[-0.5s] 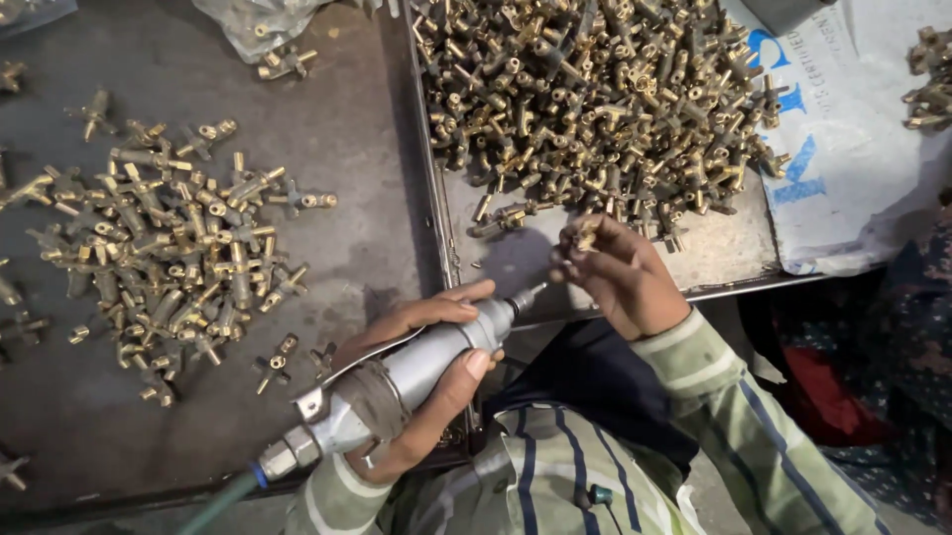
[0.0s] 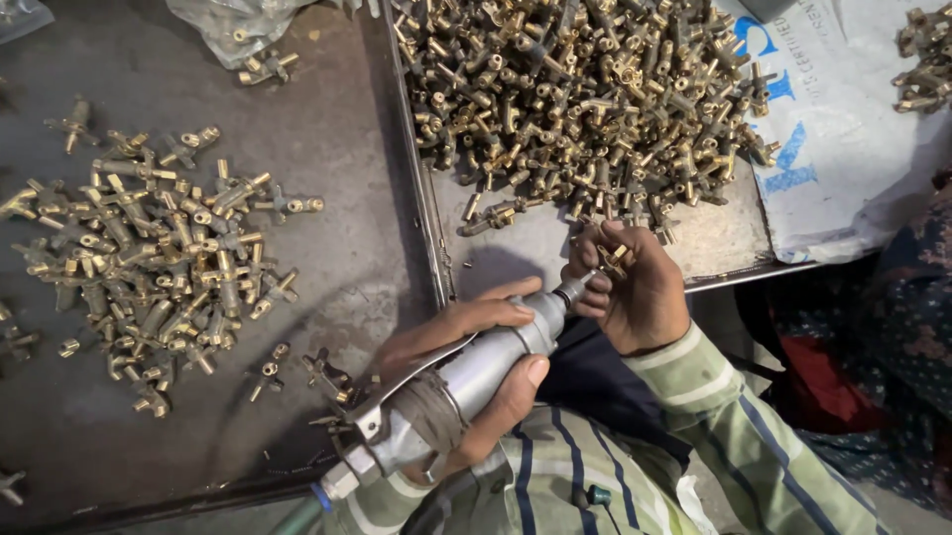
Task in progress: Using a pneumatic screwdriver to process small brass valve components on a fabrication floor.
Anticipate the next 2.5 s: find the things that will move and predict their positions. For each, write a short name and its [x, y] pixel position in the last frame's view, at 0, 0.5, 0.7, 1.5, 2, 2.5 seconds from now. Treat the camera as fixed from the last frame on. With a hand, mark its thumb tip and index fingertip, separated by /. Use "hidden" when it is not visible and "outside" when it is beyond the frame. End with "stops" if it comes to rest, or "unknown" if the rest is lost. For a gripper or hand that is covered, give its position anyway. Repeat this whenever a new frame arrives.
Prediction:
silver pneumatic screwdriver: [454, 386] [436, 357] [425, 355] [460, 377] [413, 379] [453, 372]
small brass valve: [611, 259] [626, 267] [619, 271] [440, 246] [128, 235] [128, 235]
small brass valve: [489, 220] [489, 220] [489, 220] [489, 220] [532, 258] [619, 258]
left hand: [538, 367]/[524, 312] [496, 331]/[488, 290] [479, 324]/[481, 287] [517, 360]/[514, 327] [478, 369]/[474, 321] [528, 355]/[514, 298]
right hand: [615, 224]/[600, 263] [640, 221]/[609, 267] [630, 228]/[604, 269] [569, 235]/[544, 192] [543, 246]/[545, 251] [623, 214]/[601, 258]

